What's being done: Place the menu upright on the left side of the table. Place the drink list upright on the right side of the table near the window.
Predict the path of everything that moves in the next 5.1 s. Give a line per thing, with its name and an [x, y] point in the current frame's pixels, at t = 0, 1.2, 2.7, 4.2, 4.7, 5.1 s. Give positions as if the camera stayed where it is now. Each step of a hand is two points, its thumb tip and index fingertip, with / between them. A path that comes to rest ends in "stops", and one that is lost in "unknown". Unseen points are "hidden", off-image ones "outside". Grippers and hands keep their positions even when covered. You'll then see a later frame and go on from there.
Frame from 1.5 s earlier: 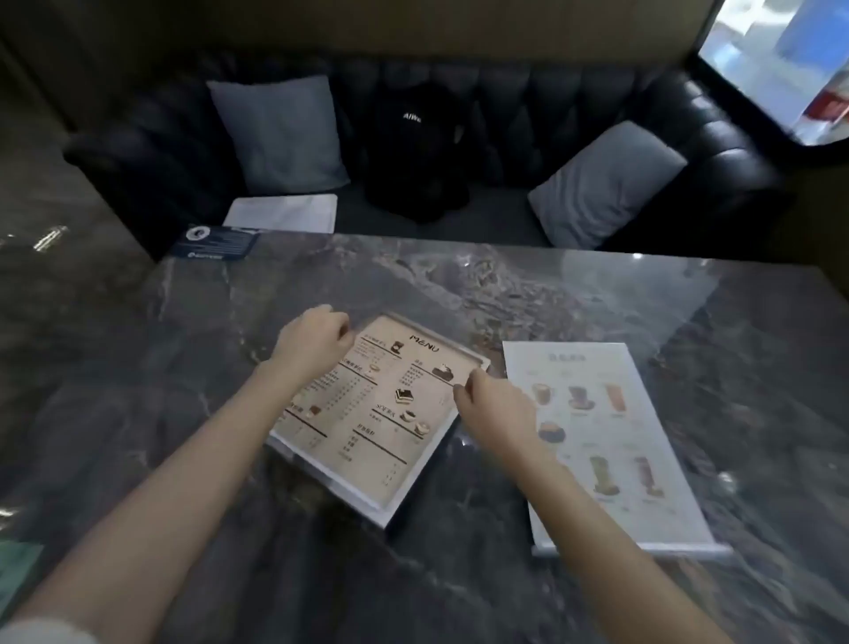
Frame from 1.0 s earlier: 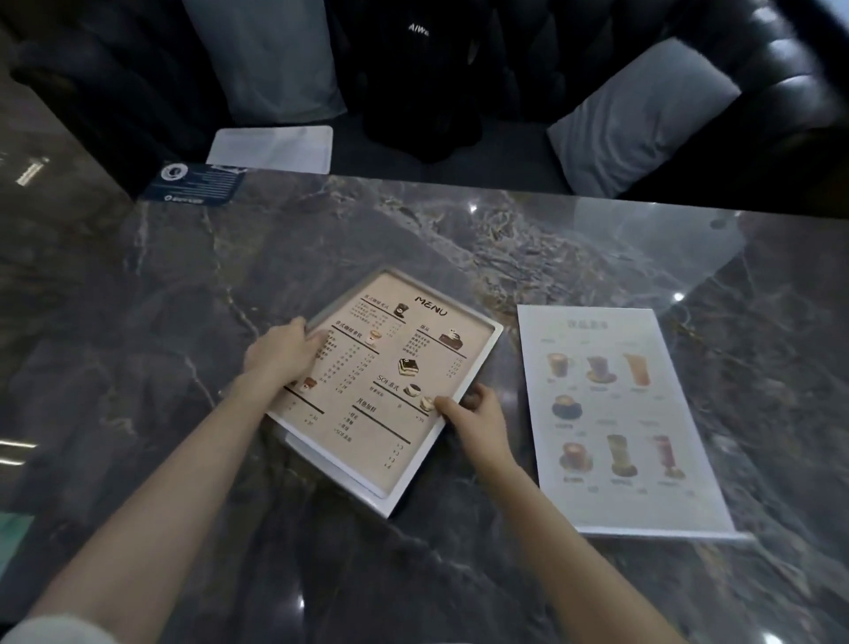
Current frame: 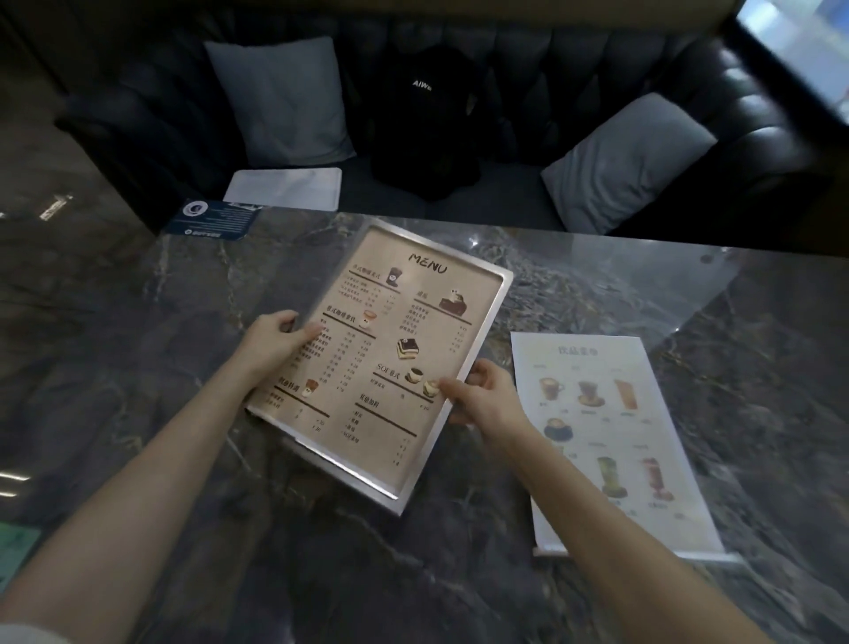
brown menu in metal stand: [385, 356] [405, 323] [388, 348] stops
white drink list in acrylic stand: [604, 436] [604, 436] [604, 436] [663, 393] outside outside
left hand: [325, 323]/[311, 327] [331, 326]/[334, 316] [553, 465]/[546, 440] [580, 440]/[557, 387] [726, 423]/[716, 356] outside
right hand: [436, 378]/[447, 368] [456, 386]/[465, 369] [624, 445]/[616, 425] [707, 506]/[700, 477] outside outside

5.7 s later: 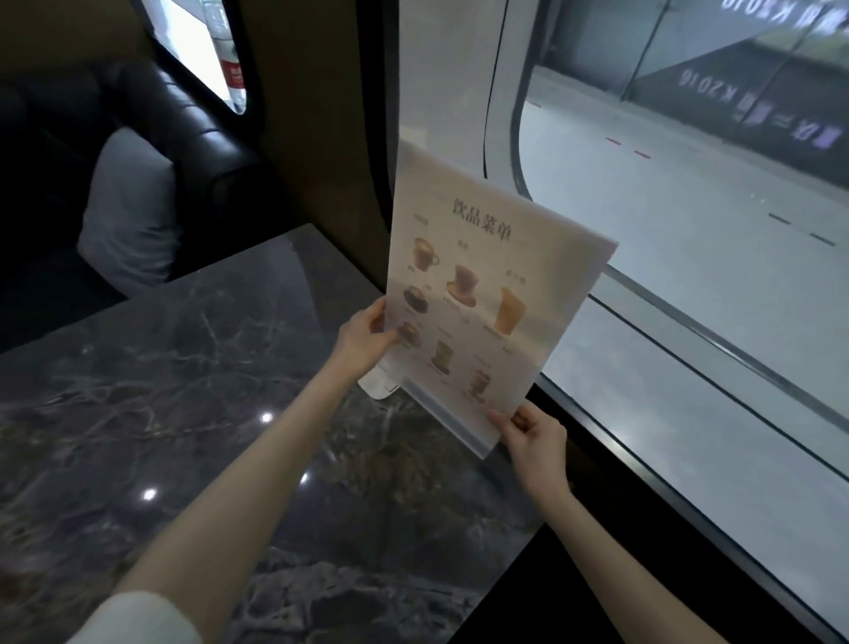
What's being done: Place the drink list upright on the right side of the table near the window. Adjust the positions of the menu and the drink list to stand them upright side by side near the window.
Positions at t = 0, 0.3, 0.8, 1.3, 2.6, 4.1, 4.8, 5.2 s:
white drink list in acrylic stand: [471, 305] [481, 313] [484, 324] [476, 328] [488, 348] stops
left hand: [407, 326]/[401, 297] [421, 333]/[415, 300] [424, 341]/[418, 308] [428, 344]/[423, 314] outside outside outside outside
right hand: [490, 408]/[489, 393] [504, 409]/[501, 404] [506, 420]/[508, 432] [503, 424]/[507, 436] outside outside outside outside

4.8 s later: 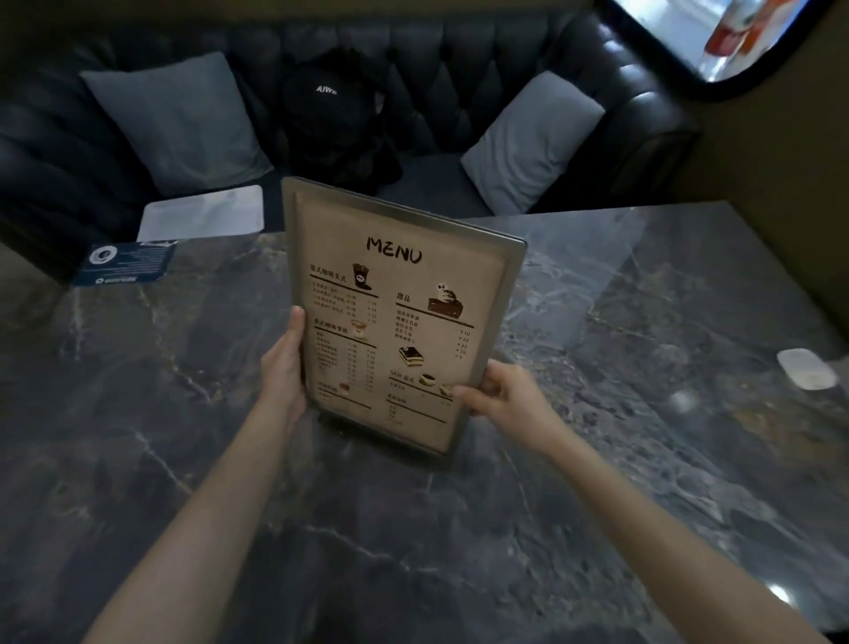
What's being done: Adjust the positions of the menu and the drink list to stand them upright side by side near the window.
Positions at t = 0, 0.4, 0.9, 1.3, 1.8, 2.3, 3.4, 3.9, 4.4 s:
brown menu in metal stand: [391, 325] [586, 273] outside outside outside outside outside outside outside
left hand: [309, 307]/[329, 320] [472, 248]/[481, 268] [723, 201]/[686, 232] [841, 177]/[797, 207] [827, 176]/[813, 203] [800, 182]/[795, 202] [797, 216]/[747, 214] [808, 255]/[784, 290] [782, 275]/[774, 288]
right hand: [454, 391]/[447, 372] [624, 352]/[612, 331] outside outside outside outside outside outside outside

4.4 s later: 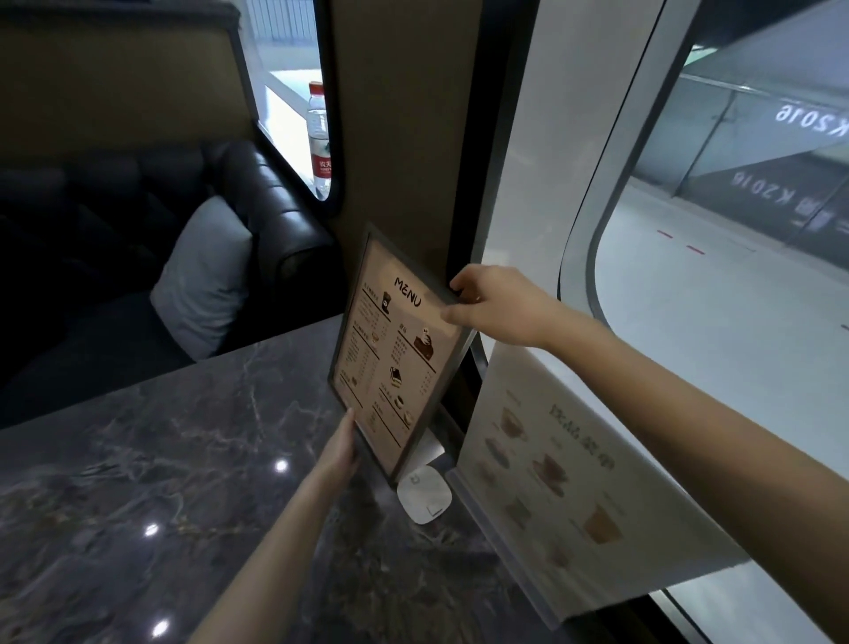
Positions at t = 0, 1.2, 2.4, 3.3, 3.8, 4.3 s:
brown menu in metal stand: [395, 356] [421, 338] [430, 340] [431, 350] stops
white drink list in acrylic stand: [557, 489] [557, 489] [557, 489] [545, 475] [550, 469] [530, 455]
left hand: [358, 408]/[373, 413] [377, 398]/[399, 398] [418, 436]/[429, 449] [501, 544]/[479, 499] [495, 543]/[472, 499] [471, 533]/[448, 492]
right hand: [435, 309]/[445, 287] [470, 298]/[475, 307] [485, 303]/[498, 319] [566, 391]/[576, 402] [568, 365]/[580, 377] [550, 354]/[566, 368]

